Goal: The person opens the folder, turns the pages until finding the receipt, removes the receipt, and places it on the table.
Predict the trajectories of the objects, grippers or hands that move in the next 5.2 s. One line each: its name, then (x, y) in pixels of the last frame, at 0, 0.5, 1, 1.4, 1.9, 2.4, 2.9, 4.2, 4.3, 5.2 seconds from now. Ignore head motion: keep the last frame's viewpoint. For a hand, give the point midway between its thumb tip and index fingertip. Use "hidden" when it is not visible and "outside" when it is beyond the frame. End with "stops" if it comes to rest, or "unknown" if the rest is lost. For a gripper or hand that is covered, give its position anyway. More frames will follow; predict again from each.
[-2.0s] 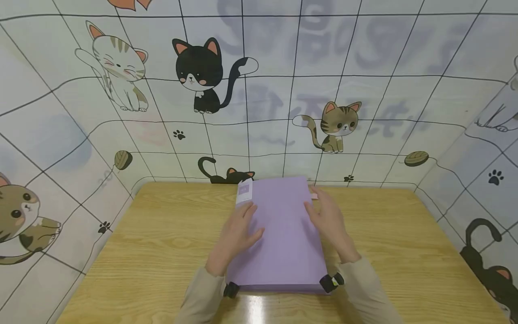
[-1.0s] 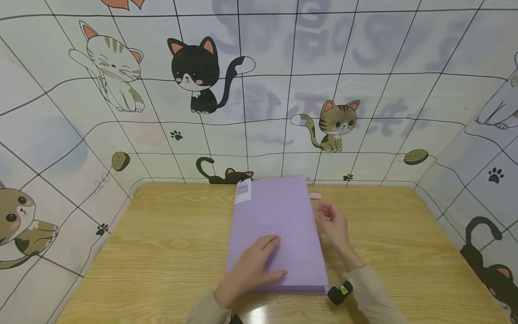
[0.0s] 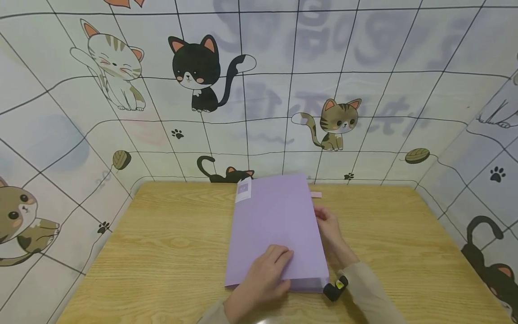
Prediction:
purple folder: (276, 229) (269, 221) (255, 215) (240, 213) (217, 218) (201, 220) (192, 223) (196, 235) (197, 235) (194, 227)
left hand: (293, 266) (280, 260) (257, 252) (232, 248) (202, 249) (177, 250) (159, 255) (151, 267) (157, 265) (202, 247)
right hand: (315, 213) (304, 219) (301, 219) stops

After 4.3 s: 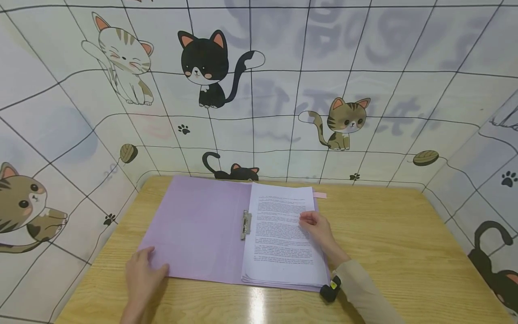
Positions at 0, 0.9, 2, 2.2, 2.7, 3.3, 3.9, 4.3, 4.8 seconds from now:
purple folder: (201, 230) (194, 222) stops
left hand: (161, 259) (206, 242) (214, 242) stops
right hand: (304, 220) (303, 221) (301, 207) (299, 201) (303, 188) (307, 186) (307, 197) (306, 201) (301, 202)

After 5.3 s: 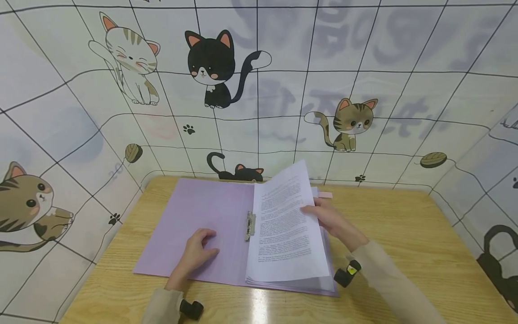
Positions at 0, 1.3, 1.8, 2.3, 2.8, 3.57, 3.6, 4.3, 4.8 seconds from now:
white printed page: (286, 225) (269, 219) (256, 220) (244, 220) (235, 223) (231, 233) (231, 233) (226, 228) (227, 228)
left hand: (219, 243) (220, 240) (231, 246) (240, 257) (224, 250) (201, 246) (201, 246) (190, 246) (192, 248)
right hand: (302, 207) (270, 198) (258, 200) (247, 205) (239, 208) (236, 213) (236, 213) (255, 213) (271, 211)

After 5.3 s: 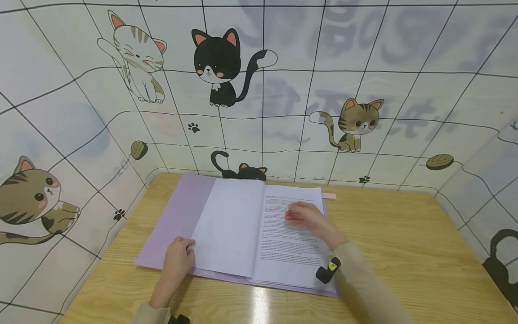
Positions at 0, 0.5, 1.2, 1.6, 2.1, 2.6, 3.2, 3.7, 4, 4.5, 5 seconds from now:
white printed page: (291, 237) (291, 237) (291, 237) (290, 234) (291, 234) (291, 233) (291, 231) (290, 228) (290, 226) (287, 224) (283, 222)
right hand: (291, 209) (307, 203) (324, 189) (325, 186) (325, 188) (325, 193) (322, 199) (317, 203) (313, 203) (307, 200) (298, 196)

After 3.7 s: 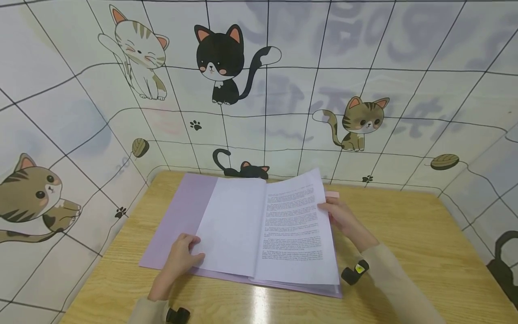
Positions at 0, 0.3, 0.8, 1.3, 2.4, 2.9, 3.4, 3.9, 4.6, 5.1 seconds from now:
white printed page: (295, 229) (294, 227) (291, 225) (287, 223) (277, 216) (269, 215) (261, 215) (255, 216) (243, 222) (233, 223)
left hand: (203, 250) (204, 250) (203, 250) (203, 250) (244, 250) (259, 253) (262, 253) (247, 246) (220, 238) (204, 236)
right hand: (320, 202) (316, 203) (310, 200) (301, 195) (282, 188) (274, 189) (268, 189) (264, 191) (279, 197) (288, 199)

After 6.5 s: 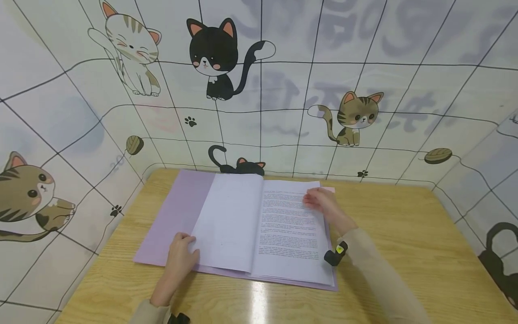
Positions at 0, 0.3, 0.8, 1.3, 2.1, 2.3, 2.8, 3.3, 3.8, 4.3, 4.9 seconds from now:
white printed page: (289, 229) (289, 229) (289, 229) (290, 229) (290, 227) (290, 227) (289, 225) (288, 224) (288, 222) (287, 219) (283, 217)
left hand: (197, 246) (198, 247) (198, 247) (199, 247) (200, 247) (201, 247) (200, 247) (201, 247) (201, 247) (203, 246) (220, 243)
right hand: (311, 192) (317, 186) (323, 180) (323, 176) (319, 180) (319, 181) (316, 185) (314, 187) (311, 192) (306, 194) (296, 188)

